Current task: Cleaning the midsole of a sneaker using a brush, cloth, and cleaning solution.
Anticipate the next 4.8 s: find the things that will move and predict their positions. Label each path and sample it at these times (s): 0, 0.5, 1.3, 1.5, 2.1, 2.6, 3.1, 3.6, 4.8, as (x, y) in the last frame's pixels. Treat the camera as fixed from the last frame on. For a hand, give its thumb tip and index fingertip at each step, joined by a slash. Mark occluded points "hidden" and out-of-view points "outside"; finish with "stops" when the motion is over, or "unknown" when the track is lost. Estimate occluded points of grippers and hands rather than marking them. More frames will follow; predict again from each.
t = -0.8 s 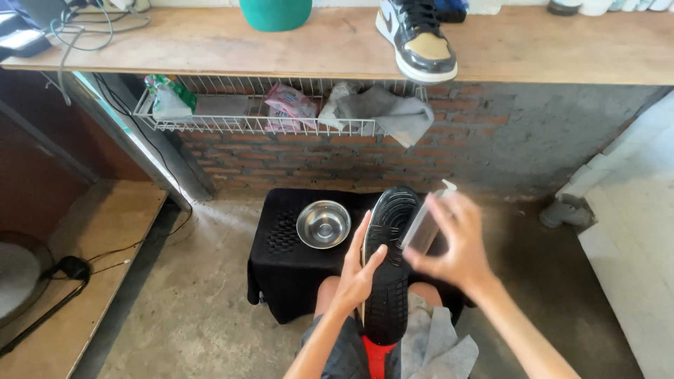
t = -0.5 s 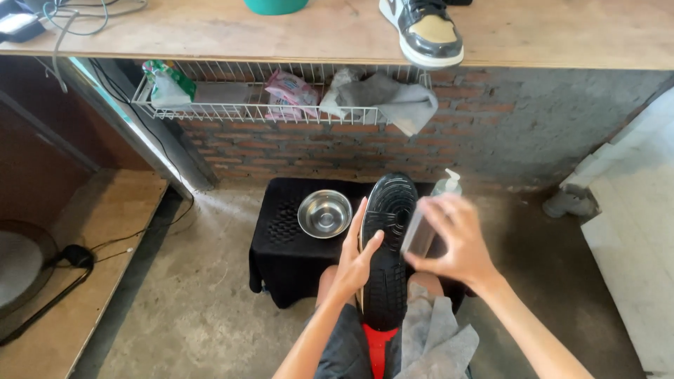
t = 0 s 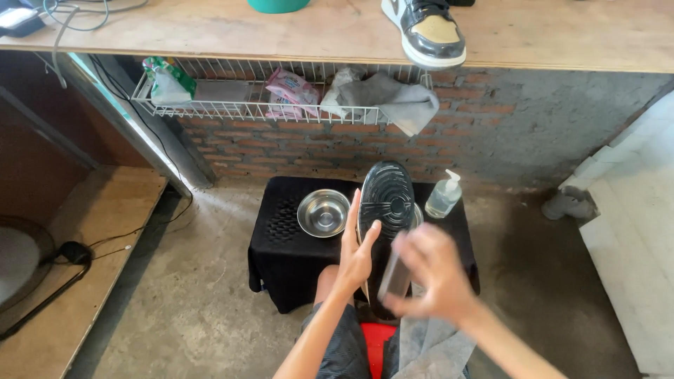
sneaker with black sole: (386, 237) (385, 237) (374, 223) (379, 230) (371, 224) (373, 225) (370, 224) (378, 228) (384, 226)
rectangular shoe brush: (397, 274) (408, 244) (393, 259) (407, 230) (403, 252) (398, 258) (386, 269) (395, 252) (390, 269)
left hand: (376, 223)/(358, 192) (375, 225)/(353, 197) (363, 220)/(335, 196) (365, 223)/(337, 196) (360, 221)/(330, 197) (365, 222)/(330, 199) (361, 220)/(336, 197) (369, 223)/(342, 195) (378, 221)/(359, 192)
right hand: (382, 300)/(397, 238) (392, 264)/(407, 214) (372, 283)/(394, 228) (386, 249)/(413, 199) (380, 271)/(406, 222) (373, 281)/(397, 226) (371, 288)/(390, 237) (377, 281)/(391, 224) (383, 303)/(381, 246)

